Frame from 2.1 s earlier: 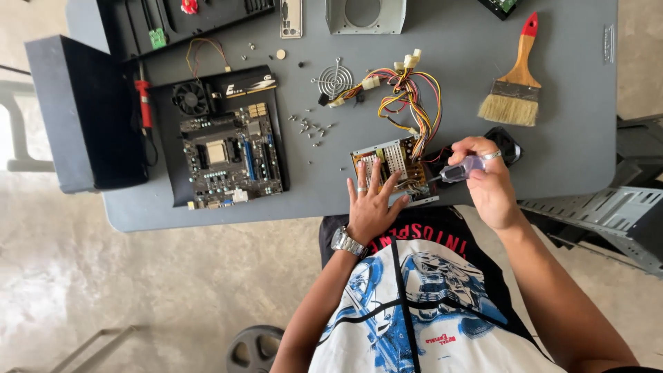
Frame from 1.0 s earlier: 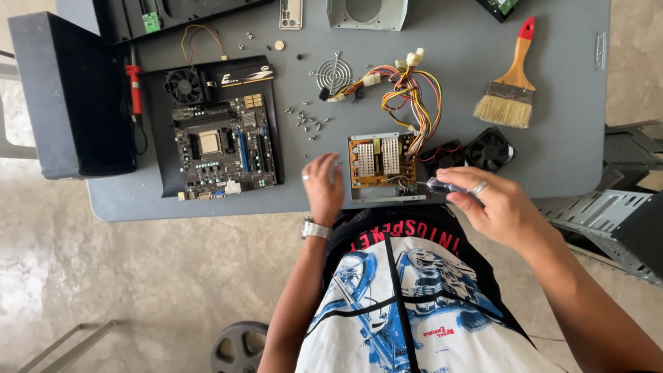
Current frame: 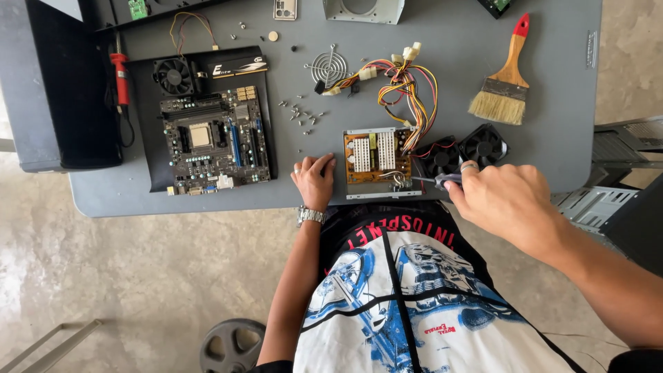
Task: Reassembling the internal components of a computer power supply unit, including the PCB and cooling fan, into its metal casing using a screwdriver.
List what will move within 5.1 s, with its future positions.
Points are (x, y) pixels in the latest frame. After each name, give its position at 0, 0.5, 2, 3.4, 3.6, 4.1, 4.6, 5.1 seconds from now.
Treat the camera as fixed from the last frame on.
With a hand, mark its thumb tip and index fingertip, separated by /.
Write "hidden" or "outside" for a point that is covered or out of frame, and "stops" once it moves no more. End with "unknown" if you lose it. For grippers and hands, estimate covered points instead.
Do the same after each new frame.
right hand: (455, 183)/(478, 174) (448, 183)/(475, 174) (446, 173)/(431, 183) (466, 204)/(452, 167) (460, 202)/(477, 188) (449, 193)/(430, 176) (442, 189)/(450, 177) (438, 183)/(444, 162)

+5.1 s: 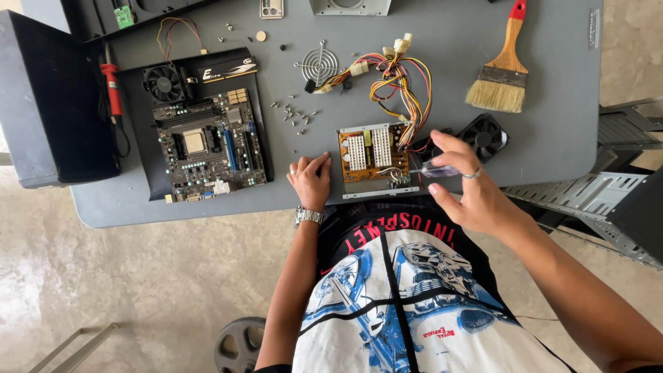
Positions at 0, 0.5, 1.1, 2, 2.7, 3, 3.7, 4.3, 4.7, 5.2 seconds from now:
screwdriver with clear purple handle: (435, 171) (437, 179) (450, 175) (443, 163) (471, 154) (559, 77) (447, 59) stops
left hand: (330, 160)/(327, 156) (329, 161)/(326, 156) (329, 160)/(326, 155) (330, 160)/(326, 155) (328, 160)/(326, 159) (323, 161)/(321, 162) (372, 181)/(374, 177) (369, 180)/(372, 178) stops
right hand: (430, 183)/(434, 162) (420, 181)/(438, 165) (446, 180)/(469, 143) (451, 167)/(460, 143) (493, 147)/(508, 125) (607, 68)/(636, 65) (445, 99)/(456, 73) (397, 120)/(415, 99) (403, 114)/(408, 108) (406, 127)/(412, 118)

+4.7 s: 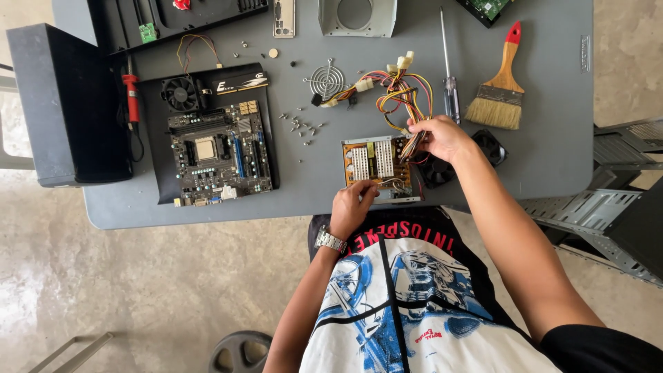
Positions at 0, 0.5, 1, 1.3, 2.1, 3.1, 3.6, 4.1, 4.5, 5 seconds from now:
left hand: (375, 188)/(377, 188) (373, 187)/(376, 187) (373, 187)/(375, 185) (372, 189)/(369, 191) (379, 190)/(371, 190) (351, 196)/(352, 194) (345, 225)/(343, 223) (367, 166)/(371, 173) (363, 168)/(360, 170) (363, 172)/(356, 166)
right hand: (409, 128)/(413, 123) (411, 140)/(417, 133) (397, 164)/(391, 153) (389, 174)/(384, 164) (372, 203)/(374, 192) (379, 177)/(354, 171) (374, 180)/(347, 177) (370, 214)/(365, 186) (443, 119)/(467, 98) (463, 106)/(477, 99)

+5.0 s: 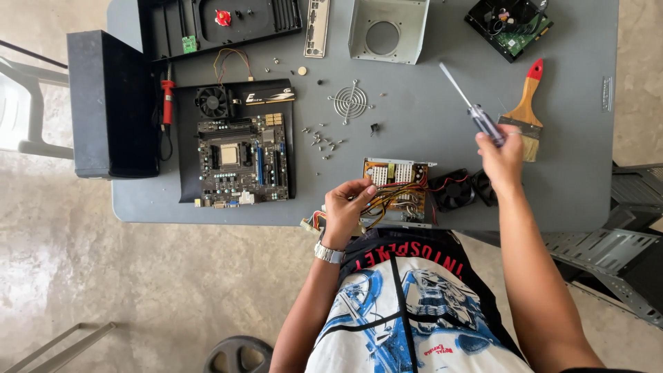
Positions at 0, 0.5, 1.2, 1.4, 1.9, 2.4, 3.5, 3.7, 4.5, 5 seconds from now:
screwdriver with clear purple handle: (474, 110) (533, 130) (470, 164) (470, 164) (468, 163) (466, 165) (527, 167) (506, 165) (505, 165) (552, 171)
small silver screw: (372, 183) (375, 188) (377, 191) (375, 191) (375, 190) (375, 189) (432, 171) (435, 168) (439, 169) (421, 170)
left hand: (378, 189)/(372, 183) (375, 195)/(372, 188) (376, 198)/(373, 191) (376, 197)/(372, 191) (381, 194)/(371, 188) (381, 193)/(372, 187) (387, 197)/(389, 187) (387, 197)/(389, 188) (390, 197)/(390, 187) (410, 187)/(409, 169)
right hand: (480, 133)/(494, 128) (588, 135)/(571, 127) (509, 150)/(499, 146) (508, 150)/(499, 146) (512, 149)/(501, 144) (508, 151)/(497, 146) (564, 156)/(562, 159) (527, 157)/(544, 154) (523, 159)/(537, 152) (619, 165)/(589, 164)

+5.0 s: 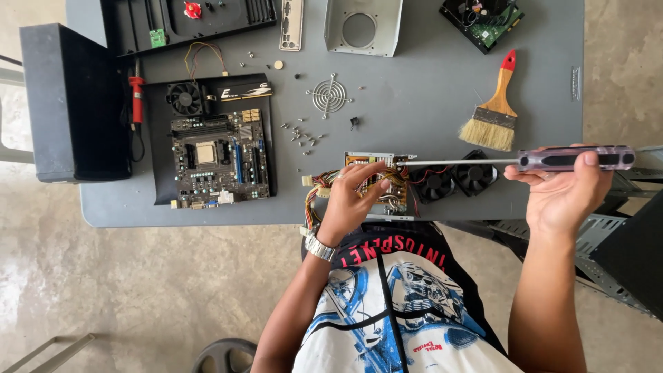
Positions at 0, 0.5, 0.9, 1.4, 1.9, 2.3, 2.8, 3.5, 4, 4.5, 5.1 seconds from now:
screwdriver with clear purple handle: (523, 161) (510, 164) (504, 165) (510, 166) (530, 161) (481, 155) (474, 153) (439, 143) (440, 140) (451, 148) (452, 147)
small silver screw: (399, 164) (389, 177) (385, 180) (394, 186) (424, 167) (414, 160) (411, 160) hidden hidden hidden hidden
left hand: (388, 182)/(386, 163) (385, 184)/(387, 171) (384, 186)/(380, 175) (392, 191)/(391, 181) (390, 185)/(387, 171) (378, 187)/(380, 180) (377, 188)/(379, 181) (466, 171)/(451, 119) (451, 146)/(462, 137) (462, 156)/(469, 144) (458, 147)/(474, 137)
right hand: (586, 152)/(558, 152) (578, 152)/(552, 150) (568, 155)/(546, 151) (542, 161)/(538, 150) (536, 153)/(563, 149) (477, 148)/(491, 143) (466, 148)/(481, 144) (410, 137)/(436, 128) (425, 156)/(449, 150) (420, 148)/(441, 145) (433, 148)/(450, 149)

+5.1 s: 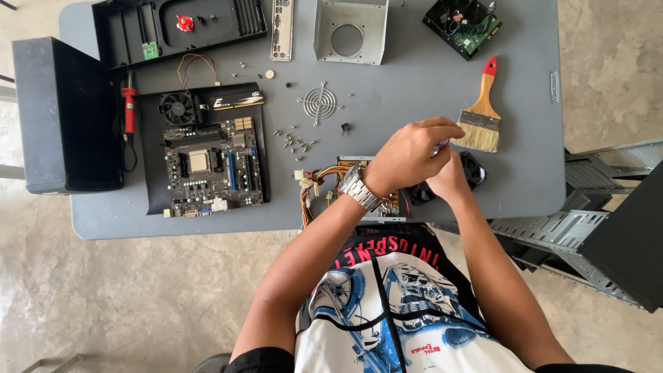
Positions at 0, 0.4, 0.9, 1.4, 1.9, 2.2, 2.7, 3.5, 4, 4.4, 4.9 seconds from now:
screwdriver with clear purple handle: (440, 146) (446, 144) (442, 145) (444, 143) (437, 137) hidden hidden (473, 126) (438, 120) (446, 142) (483, 126)
left hand: (446, 146)/(460, 136) (450, 148)/(462, 140) (446, 149)/(460, 142) (446, 145)/(459, 143) (459, 136)/(447, 149) (463, 133)/(439, 149) (465, 131)/(441, 145) (371, 159)/(369, 152) (359, 171)/(355, 154) (287, 164)/(284, 157) (289, 155)/(289, 157)
right hand: (422, 149)/(439, 149) (421, 146)/(436, 150) (422, 147)/(436, 154) (416, 145)/(426, 155) (422, 148)/(429, 160) (420, 148)/(426, 161) (420, 151)/(423, 166) (438, 138)/(441, 131) (415, 126)/(418, 122) (424, 131)/(427, 124) (460, 117)/(464, 116)

